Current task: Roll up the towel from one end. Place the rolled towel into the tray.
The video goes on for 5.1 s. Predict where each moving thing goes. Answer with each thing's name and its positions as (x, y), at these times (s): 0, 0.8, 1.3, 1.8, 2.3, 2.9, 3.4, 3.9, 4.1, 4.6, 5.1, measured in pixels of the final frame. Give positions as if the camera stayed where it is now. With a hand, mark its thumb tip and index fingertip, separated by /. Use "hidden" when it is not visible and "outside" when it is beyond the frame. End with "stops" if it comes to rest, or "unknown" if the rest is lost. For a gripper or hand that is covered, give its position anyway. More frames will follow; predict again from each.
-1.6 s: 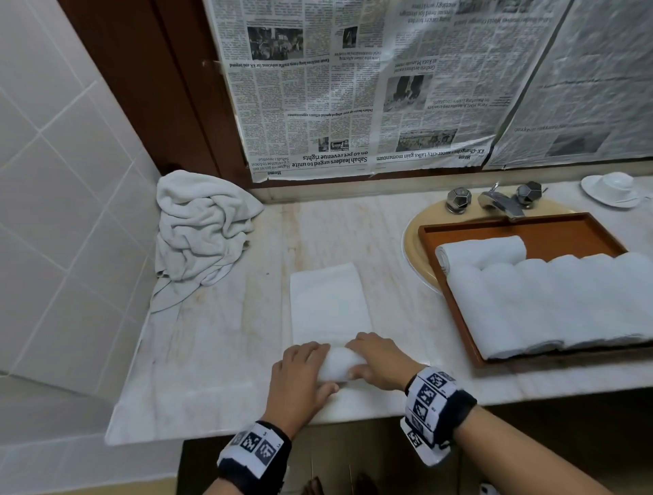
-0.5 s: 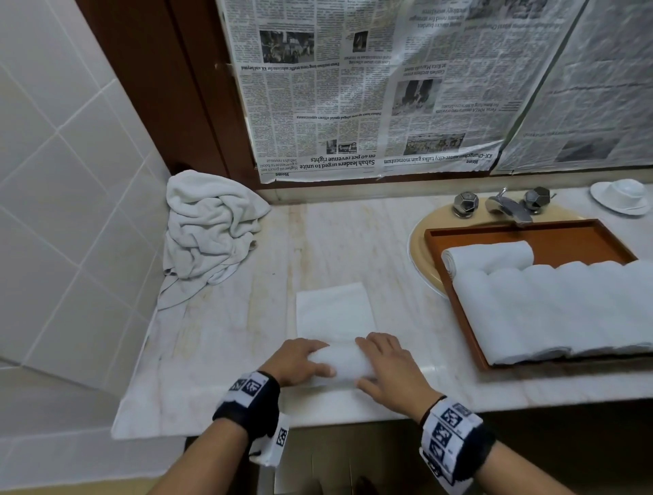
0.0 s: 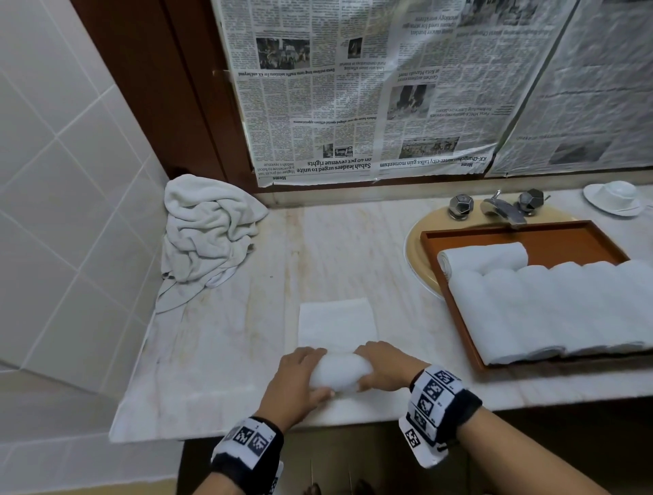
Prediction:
white rolled hand towel: (338, 350) (340, 362) (340, 354) (339, 354) (344, 370) (344, 375) (399, 312) (504, 207) (504, 203) (491, 218) (486, 220)
left hand: (334, 389)/(324, 347) (336, 384)/(328, 353) (332, 376)/(323, 339) (337, 375)/(325, 334) (338, 383)/(332, 355) (341, 386)/(328, 376) (377, 310)/(375, 302) (462, 210)/(451, 210) (471, 205)/(452, 210) (456, 222)/(445, 235) (452, 223)/(444, 233)
right hand: (353, 385)/(354, 357) (354, 386)/(354, 348) (348, 373)/(348, 338) (354, 370)/(352, 334) (357, 388)/(356, 341) (359, 390)/(365, 363) (417, 314)/(418, 299) (507, 215)/(501, 205) (502, 208)/(497, 202) (488, 224)/(485, 223) (485, 223)/(491, 228)

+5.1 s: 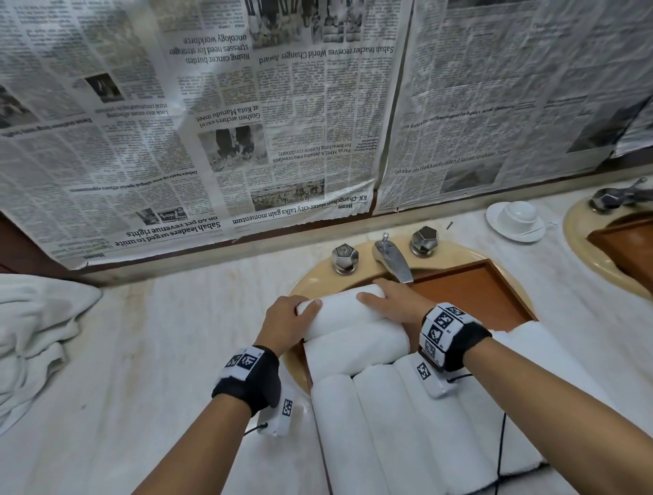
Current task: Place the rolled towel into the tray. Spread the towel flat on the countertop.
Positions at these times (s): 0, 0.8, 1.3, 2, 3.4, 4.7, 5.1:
white rolled hand towel: (342, 310) (340, 308) (329, 314) (337, 319) stops
off-white towel: (34, 335) (34, 335) (34, 335) (34, 335) (23, 331) (53, 447) (41, 466)
left hand: (317, 301)/(314, 310) (324, 314)/(311, 299) (274, 347)/(258, 318) outside outside outside outside
right hand: (360, 295)/(374, 291) (353, 317)/(366, 281) (315, 335)/(328, 289) (34, 481)/(73, 400) outside outside outside

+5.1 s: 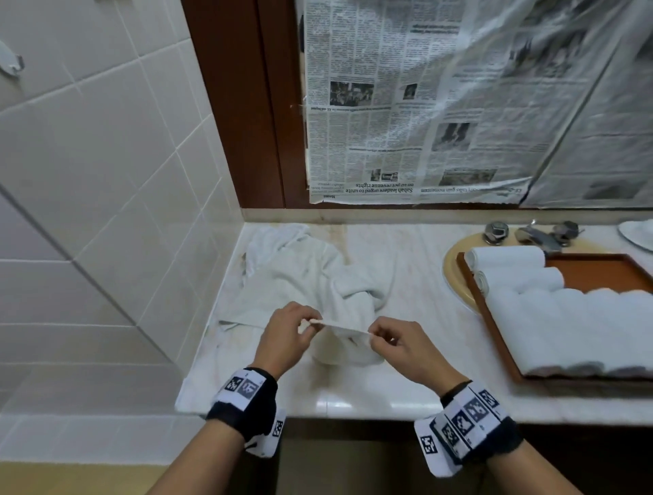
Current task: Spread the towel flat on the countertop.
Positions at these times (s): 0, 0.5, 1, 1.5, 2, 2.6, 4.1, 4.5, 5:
off-white towel: (316, 296) (332, 303) (349, 306) (360, 306) (378, 327) (340, 324) (406, 419) (412, 400) (389, 410)
left hand: (320, 326)/(322, 323) (375, 319)/(374, 319) (351, 317)/(343, 329) (351, 316)/(345, 319) (372, 311)/(368, 316) (356, 326)/(350, 328) (393, 386)/(396, 393) (362, 353)/(361, 362) (322, 322)/(320, 321)
right hand: (369, 340)/(375, 348) (393, 319)/(395, 327) (445, 302)/(439, 303) (486, 285)/(478, 288) (488, 319)/(484, 314) (378, 346)/(393, 326) (454, 371)/(461, 373) (470, 339)/(478, 341) (506, 332)/(502, 320)

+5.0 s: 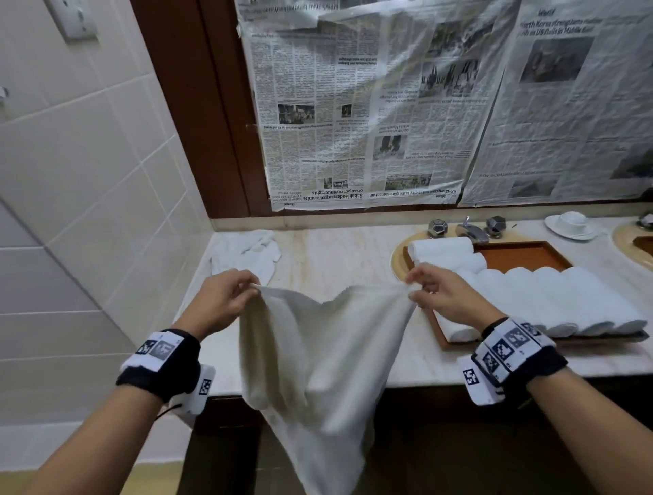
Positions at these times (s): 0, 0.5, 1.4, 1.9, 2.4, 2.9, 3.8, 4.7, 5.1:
off-white towel: (321, 367) (330, 349) (326, 355) (320, 366) (315, 359) (297, 327) (317, 299) (314, 284) (309, 269)
left hand: (257, 291)/(258, 293) (224, 267)/(214, 265) (200, 256)/(200, 260) (197, 264)/(190, 262) (178, 240)/(176, 249) (182, 229)/(184, 235) (243, 235)/(245, 238) (253, 222)/(255, 226) (244, 234)/(243, 226)
right hand: (412, 295)/(409, 285) (448, 242)/(446, 245) (448, 241)/(446, 243) (449, 245)/(449, 245) (446, 229)/(446, 232) (422, 215)/(422, 216) (390, 230)/(388, 231) (381, 224)/(381, 226) (345, 245)/(352, 231)

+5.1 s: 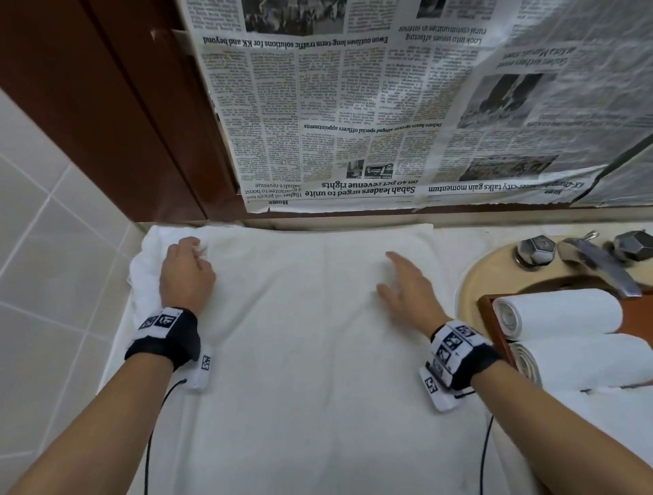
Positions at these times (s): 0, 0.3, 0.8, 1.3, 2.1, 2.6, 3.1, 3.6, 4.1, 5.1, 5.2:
crumpled bright white towel: (151, 270) (162, 272) (155, 274) (151, 295) (147, 290) (146, 313) (145, 329) (141, 331) stops
left hand: (196, 263)/(195, 244) (211, 296)/(203, 260) (153, 294)/(170, 276) (154, 316)/(163, 301) (173, 296)/(197, 263) (124, 327)/(140, 296) (153, 321)/(138, 317) (162, 317)/(147, 296) (266, 299)/(256, 284) (249, 298)/(242, 278) (240, 299)/(233, 277)
right hand: (379, 284)/(390, 253) (354, 302)/(367, 269) (353, 302)/(366, 270) (352, 302)/(366, 271) (352, 301)/(366, 270) (351, 301)/(366, 270) (351, 302)/(366, 270) (351, 300)/(366, 269) (362, 304)/(373, 274) (382, 301)/(392, 272) (389, 300)/(401, 274)

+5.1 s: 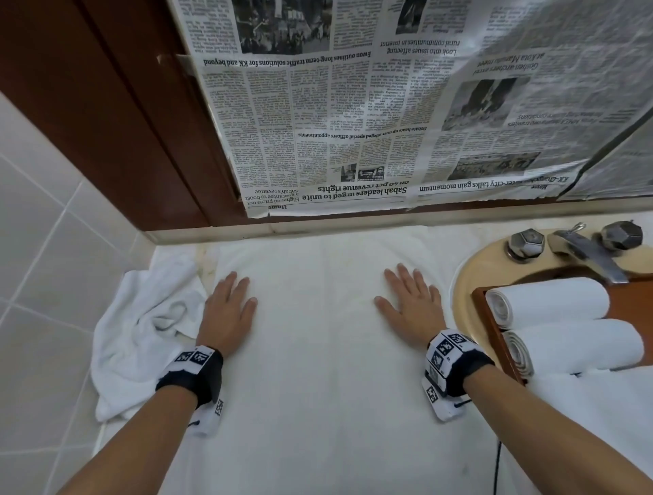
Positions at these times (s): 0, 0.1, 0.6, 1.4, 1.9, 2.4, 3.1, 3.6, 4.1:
left hand: (253, 299)/(245, 281) (244, 301)/(237, 280) (277, 282)/(270, 261) (250, 334)/(242, 308) (273, 409)/(270, 368) (283, 454)/(277, 405) outside/(273, 464) outside/(261, 472) outside/(205, 492)
right hand: (380, 297)/(388, 270) (386, 297)/(397, 271) (362, 282)/(366, 259) (408, 311)/(421, 286) (395, 404)/(398, 362) (404, 441)/(406, 393) (409, 492)/(414, 439) outside/(419, 452) outside/(428, 452)

